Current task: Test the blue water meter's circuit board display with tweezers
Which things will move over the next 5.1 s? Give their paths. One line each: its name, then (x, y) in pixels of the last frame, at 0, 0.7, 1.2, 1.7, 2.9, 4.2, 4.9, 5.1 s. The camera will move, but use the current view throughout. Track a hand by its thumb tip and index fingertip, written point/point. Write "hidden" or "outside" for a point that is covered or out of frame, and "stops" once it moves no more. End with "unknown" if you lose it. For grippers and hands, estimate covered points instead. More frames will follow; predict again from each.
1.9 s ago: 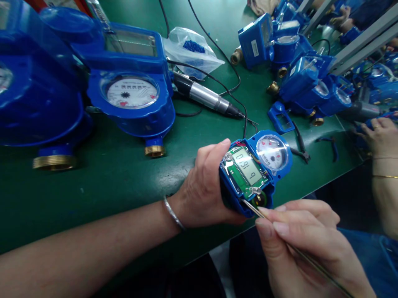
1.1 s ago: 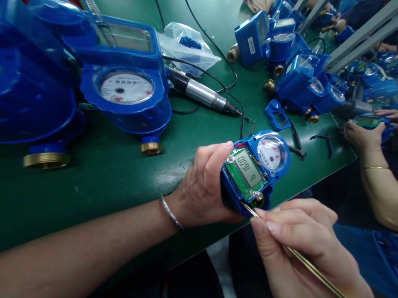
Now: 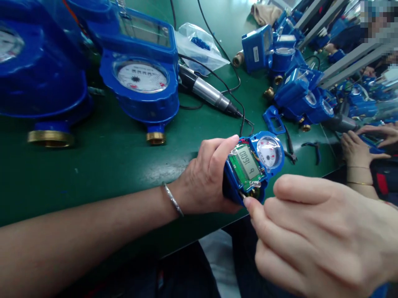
metal tweezers: (255, 214) (307, 235) (305, 228) hidden (279, 245) (278, 239) (287, 237) (279, 239)
left hand: (241, 201)/(238, 138) (237, 201)/(235, 135) (238, 198)/(234, 135) (244, 201)/(235, 138) (243, 199)/(243, 147) (237, 200)/(236, 135) stops
right hand: (260, 252)/(264, 247) (268, 228)/(260, 222) (261, 201)/(281, 203) unknown

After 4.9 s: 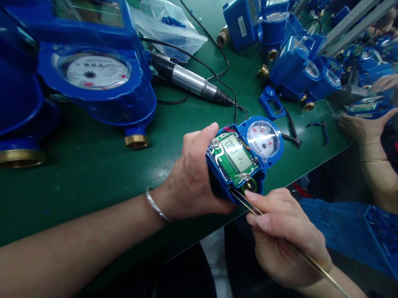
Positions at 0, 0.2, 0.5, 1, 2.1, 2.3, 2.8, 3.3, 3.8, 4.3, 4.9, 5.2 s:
metal tweezers: (290, 244) (279, 247) (266, 247) (264, 241) (282, 239) (288, 238) (276, 240) (269, 242) (274, 245) (276, 247) (290, 273) (300, 292)
left hand: (238, 199)/(221, 128) (238, 199)/(220, 127) (239, 203)/(220, 125) (238, 199)/(218, 124) (239, 201)/(217, 127) (235, 197)/(217, 126) (238, 200)/(217, 127) (236, 201)/(218, 128) (238, 204)/(218, 133) (237, 200)/(222, 134) (233, 197)/(220, 136) (233, 198)/(216, 131)
right hand: (260, 217)/(257, 229) (256, 226)/(251, 233) (255, 227)/(249, 231) (247, 215)/(246, 227) (254, 214)/(256, 233) (264, 214)/(266, 229) (253, 216)/(252, 225) (252, 218)/(248, 228) (255, 227)/(248, 234) (249, 220)/(242, 237) (258, 259)/(248, 245) (266, 253)/(250, 241)

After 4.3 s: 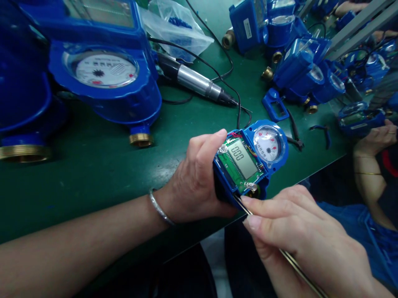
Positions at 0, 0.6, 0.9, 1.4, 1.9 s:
metal tweezers: (280, 249) (295, 276) (305, 295) (298, 249) (270, 244)
right hand: (253, 221)/(246, 238) (263, 261)/(251, 247) (271, 255)/(253, 242) (258, 221)/(262, 243) (252, 210)/(249, 234)

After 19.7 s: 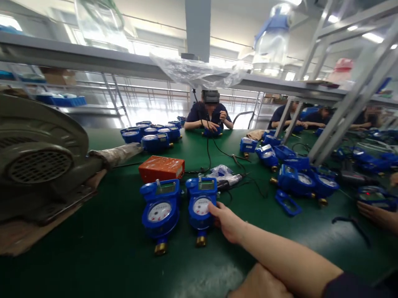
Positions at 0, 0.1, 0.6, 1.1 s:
blue water meter with closed display cover: (202, 203) (201, 200) (207, 258) (223, 242)
left hand: (305, 294)/outside outside unknown
right hand: (206, 206)/(207, 205) (205, 203)/(206, 201) (215, 297)/(214, 268) (338, 212)/(342, 211)

